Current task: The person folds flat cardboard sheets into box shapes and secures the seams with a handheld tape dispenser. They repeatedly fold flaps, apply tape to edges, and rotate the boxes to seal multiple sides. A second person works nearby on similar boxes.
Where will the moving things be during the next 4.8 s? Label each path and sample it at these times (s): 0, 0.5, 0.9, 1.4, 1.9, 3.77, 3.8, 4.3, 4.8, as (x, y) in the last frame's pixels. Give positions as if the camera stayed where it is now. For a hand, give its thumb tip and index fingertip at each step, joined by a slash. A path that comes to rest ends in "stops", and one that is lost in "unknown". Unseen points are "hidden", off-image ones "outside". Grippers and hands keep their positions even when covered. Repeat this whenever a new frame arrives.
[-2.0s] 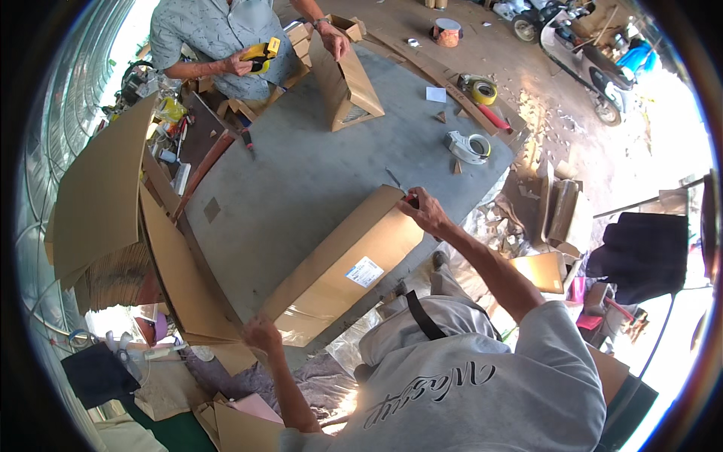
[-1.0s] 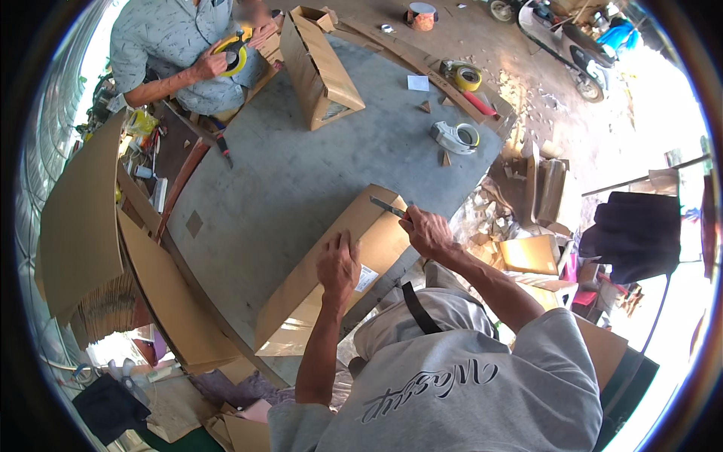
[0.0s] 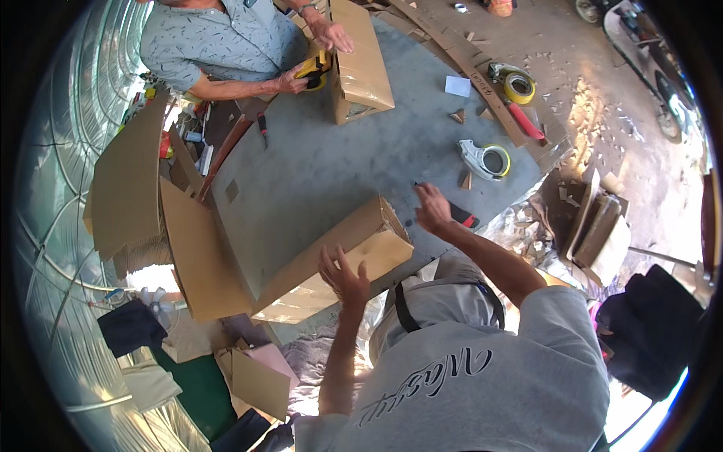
triangular cardboard box with white label: (333, 262) (327, 281) (306, 307) (262, 241) (256, 226) (321, 280) (320, 280) (314, 277) (301, 285)
left hand: (361, 264)/(338, 247) (402, 259)/(349, 273) (259, 318)/(248, 312) (195, 215)/(185, 210) (202, 226)/(197, 202) (247, 151)/(278, 172) (248, 153)/(279, 173) (257, 144)/(271, 159) (253, 141)/(268, 157)
right hand: (421, 207)/(415, 191) (389, 234)/(384, 233) (302, 268)/(301, 266) (231, 200)/(220, 174) (257, 179)/(270, 149) (266, 215)/(302, 197) (265, 217)/(302, 201) (264, 249)/(304, 196) (322, 322)/(366, 310)

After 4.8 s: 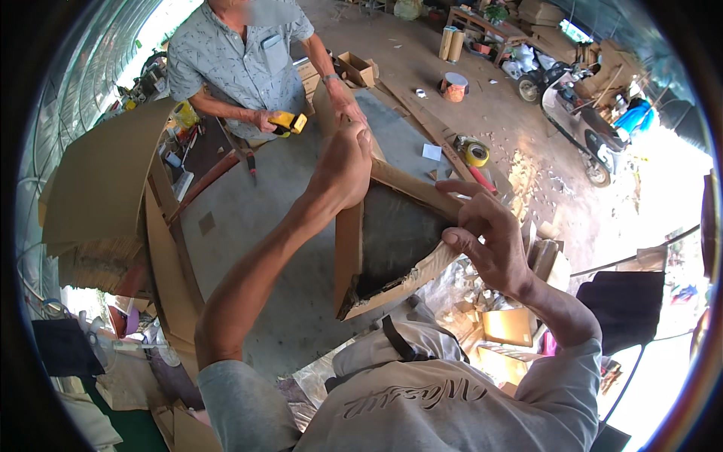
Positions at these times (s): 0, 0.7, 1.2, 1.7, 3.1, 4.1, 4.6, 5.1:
triangular cardboard box with white label: (395, 240) (398, 230) (382, 234) (380, 228) (366, 229) (352, 265) (350, 259) (342, 245)
white tape dispenser: (457, 206) (457, 206) (457, 206) (457, 206) (457, 206) (448, 208) (444, 179) (432, 155)
left hand: (364, 130)/(362, 148) (359, 206)/(349, 166) (365, 285)/(348, 241) (327, 232)/(333, 207) (323, 230)/(323, 211) (313, 176)/(304, 194) (329, 177)/(316, 183) (348, 170)/(335, 159)
right hand: (445, 239)/(469, 229) (437, 231)/(425, 183) (437, 242)/(413, 188) (430, 229)/(406, 177) (385, 256)/(405, 196) (442, 219)/(450, 209) (442, 196)/(445, 181) (441, 179)/(433, 150)

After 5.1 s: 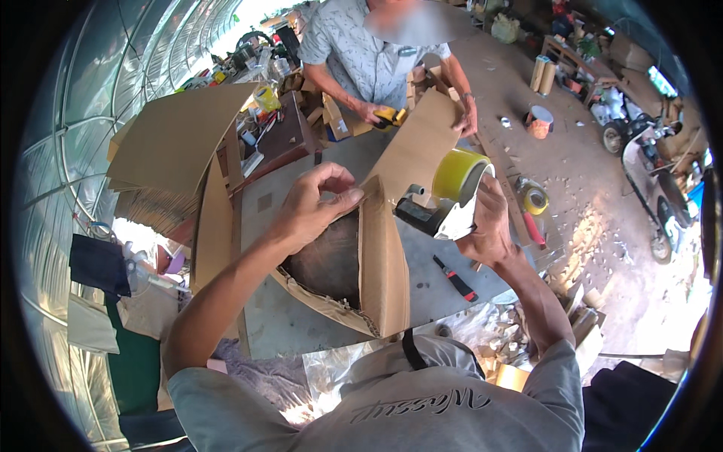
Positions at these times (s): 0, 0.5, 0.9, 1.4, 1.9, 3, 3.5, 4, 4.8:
triangular cardboard box with white label: (350, 260) (357, 268) (357, 268) (357, 268) (357, 268) (362, 267) (327, 256) (350, 266) (367, 260)
white tape dispenser: (450, 198) (436, 177) (401, 204) (443, 217) (445, 234) (454, 244) (428, 233) (418, 232) (469, 279)
left hand: (358, 197)/(354, 183) (365, 211)/(377, 199) (320, 155)/(328, 157) (300, 143)/(307, 157) (306, 162)/(309, 178) (343, 231)/(342, 245) (301, 224)/(329, 213) (404, 304)/(338, 223) (378, 287)/(333, 221)
right hand: (456, 224)/(449, 193) (443, 212)/(433, 180) (396, 236)/(425, 214) (421, 188)/(435, 222) (414, 201)/(435, 233) (422, 213)/(452, 250) (400, 210)/(429, 235) (398, 208)/(415, 237) (480, 263)/(473, 294)

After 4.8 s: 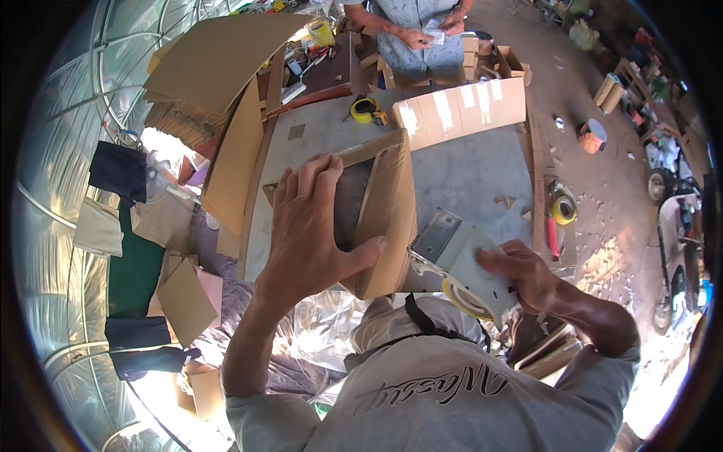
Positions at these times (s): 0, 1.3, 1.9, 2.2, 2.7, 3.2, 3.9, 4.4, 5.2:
triangular cardboard box with white label: (364, 209) (356, 220) (308, 207) (273, 208) (278, 221) (278, 221) (278, 221) (281, 219) (250, 226)
white tape dispenser: (463, 262) (456, 265) (491, 192) (425, 163) (279, 147) (266, 140) (335, 161) (326, 169) (325, 174)
left hand: (367, 240)/(337, 161) (366, 195)/(359, 134) (318, 245)/(358, 242) (284, 273)/(300, 280) (229, 139)/(252, 137) (228, 129)/(239, 135) (242, 162)/(245, 171) (275, 194)/(276, 202) (319, 245)/(252, 179)
right hand: (479, 249)/(463, 279) (441, 265)/(457, 261) (509, 184)/(492, 195) (442, 152)/(442, 179) (265, 142)/(304, 146) (246, 136)/(292, 146) (322, 138)/(353, 162) (309, 148)/(339, 170) (289, 152)/(313, 164)

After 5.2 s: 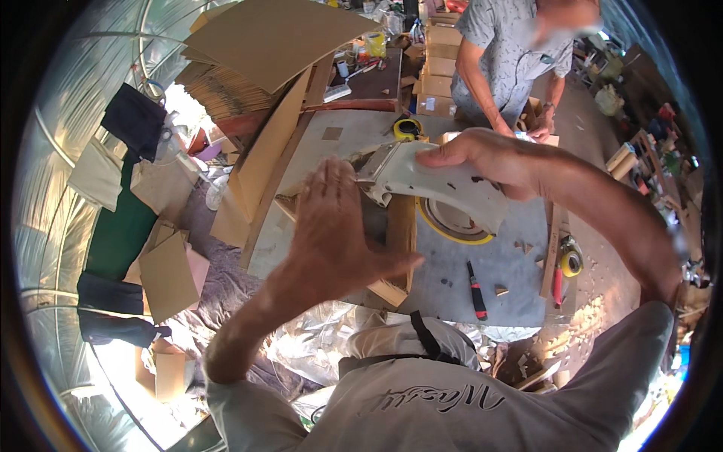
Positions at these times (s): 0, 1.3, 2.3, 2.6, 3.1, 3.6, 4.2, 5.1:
triangular cardboard box with white label: (373, 226) (395, 231) (387, 219) (383, 223) (404, 240) (369, 217) (364, 192) (356, 198)
white tape dispenser: (438, 190) (474, 269) (441, 291) (454, 289) (484, 252) (497, 254) (468, 192) (414, 154)
left hand: (408, 259)/(345, 171) (396, 233)/(377, 156) (400, 231)/(391, 167) (403, 210)/(408, 163) (397, 241)/(441, 193) (360, 247)/(394, 199) (372, 157)/(377, 139) (351, 95)/(357, 111)
right hand: (417, 157)/(416, 175) (498, 242)/(472, 284) (444, 271)/(430, 294) (446, 267)/(441, 286) (487, 240)/(484, 259) (513, 254)/(502, 255) (486, 195)/(483, 203) (423, 147)/(438, 169)

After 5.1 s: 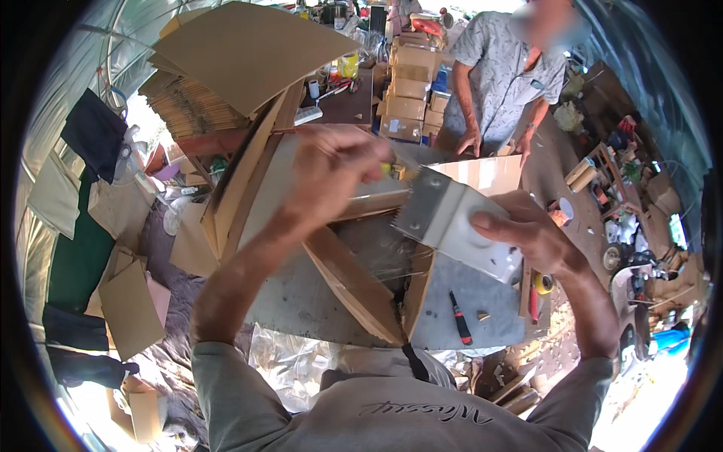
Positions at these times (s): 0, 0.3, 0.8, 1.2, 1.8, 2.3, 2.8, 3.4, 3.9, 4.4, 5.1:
triangular cardboard box with white label: (373, 262) (373, 262) (373, 262) (368, 252) (367, 249) (379, 266) (387, 261) (405, 267) (389, 250) (408, 255) (389, 278)
white tape dispenser: (458, 224) (482, 247) (469, 256) (461, 254) (464, 257) (468, 268) (484, 337) (446, 320) (465, 325) (471, 340) (426, 213)
left hand: (385, 146)/(386, 164) (319, 140)/(317, 158) (320, 161)/(317, 176) (332, 206)/(324, 217) (323, 208)/(326, 199) (390, 286)/(367, 180) (379, 272)/(369, 186) (402, 314)/(425, 256) (409, 341)/(411, 306) (402, 340)/(417, 310) (365, 339)/(360, 331)
right hand: (480, 225)/(473, 235) (504, 221)/(495, 260) (476, 228)/(476, 271) (467, 228)/(473, 270) (465, 235)/(468, 270) (472, 244)/(461, 277) (500, 323)/(480, 348) (449, 309)/(434, 325) (458, 309)/(450, 316) (444, 329)/(445, 321) (422, 208)/(426, 219)

